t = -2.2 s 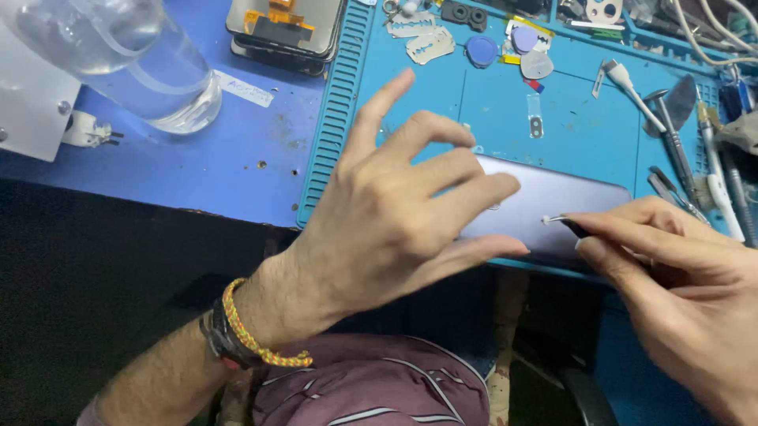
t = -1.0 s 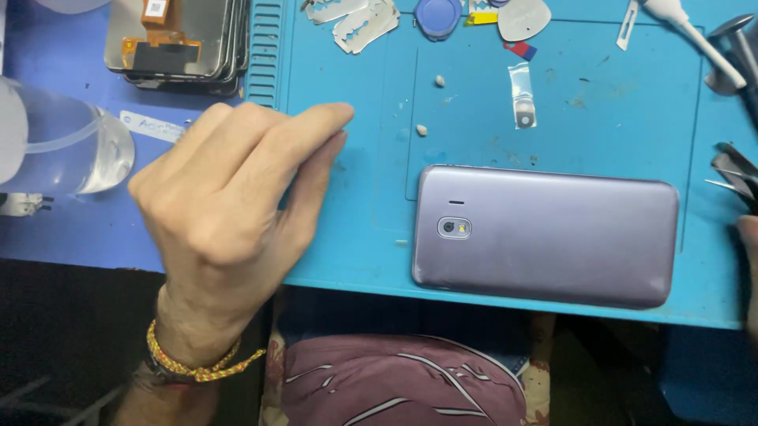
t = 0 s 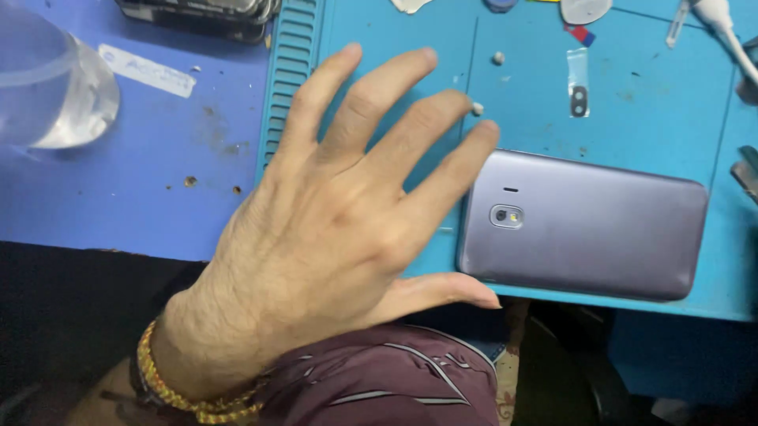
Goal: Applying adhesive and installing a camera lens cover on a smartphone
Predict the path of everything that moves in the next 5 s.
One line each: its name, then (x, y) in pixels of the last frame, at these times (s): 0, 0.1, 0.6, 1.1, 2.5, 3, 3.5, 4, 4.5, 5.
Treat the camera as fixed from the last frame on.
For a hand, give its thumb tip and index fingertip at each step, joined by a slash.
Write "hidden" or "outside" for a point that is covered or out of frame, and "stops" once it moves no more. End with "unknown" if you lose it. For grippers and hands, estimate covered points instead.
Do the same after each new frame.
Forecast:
black curved tweezers: (734, 240) (728, 247) (704, 280) (623, 262) (627, 257) (603, 248) (605, 252) (606, 247) (608, 241) (563, 231)
left hand: (513, 307)/(482, 131) (501, 296)/(468, 137) (495, 273)/(458, 159) (475, 274)/(441, 172) (482, 253)/(453, 183) (493, 240)/(465, 182) (488, 236)/(463, 192) (443, 260)/(419, 227) (425, 285)/(403, 263) (429, 254)/(408, 251)
right hand: (708, 230)/(718, 203) (702, 256)/(713, 228) (653, 281)/(660, 252) (633, 296)/(651, 259) (637, 293)/(655, 252) (623, 273)/(623, 247) (616, 288)/(627, 253) (608, 314)/(621, 282) (624, 268)/(633, 240) (590, 242)/(586, 234)

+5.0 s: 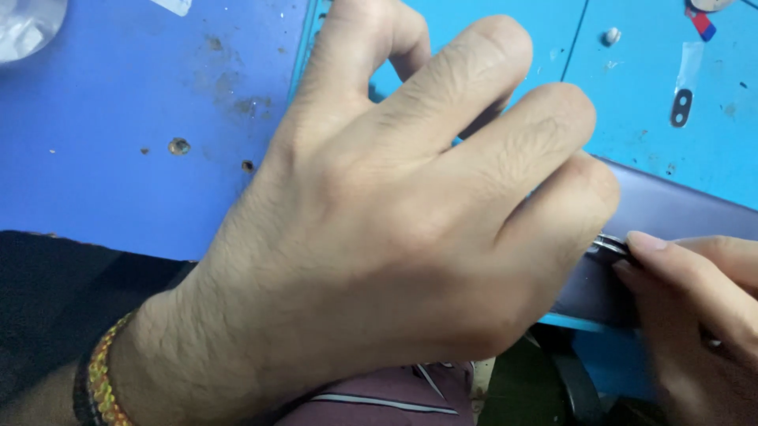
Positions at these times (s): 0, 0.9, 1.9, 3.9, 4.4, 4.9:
black curved tweezers: (618, 247) (617, 240) outside outside stops
left hand: (507, 274)/(469, 263) (511, 263)/(462, 286) unknown
right hand: (634, 260)/(635, 252) (631, 261)/(634, 245) outside unknown

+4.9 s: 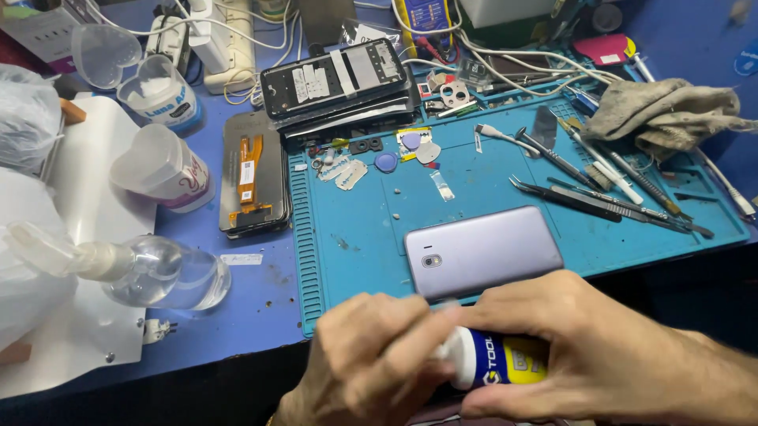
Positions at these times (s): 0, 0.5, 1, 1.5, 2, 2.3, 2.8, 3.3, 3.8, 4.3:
blue and yellow glue tube: (509, 360) (490, 335) (525, 288) (487, 325) (512, 336) (513, 340) (504, 309) (519, 303) (475, 300) (512, 301)
small white glue cap with pin: (438, 351) (388, 291) (353, 249) (352, 259) stops
left hand: (453, 381)/(443, 314) (440, 353)/(439, 293) (366, 251)/(356, 243) (458, 344)/(448, 275) (430, 319)/(426, 297) (401, 299)/(424, 298) (409, 271)/(412, 275) (391, 274)/(358, 309) (402, 284)/(399, 289) (317, 265)/(312, 294)
right hand: (465, 408)/(441, 334) (449, 380)/(435, 305) (481, 324)/(478, 257) (457, 365)/(474, 214) (482, 395)/(461, 279) (480, 378)/(462, 283) (472, 350)/(469, 252) (495, 341)/(486, 249) (459, 325)/(464, 255) (475, 326)/(490, 240)

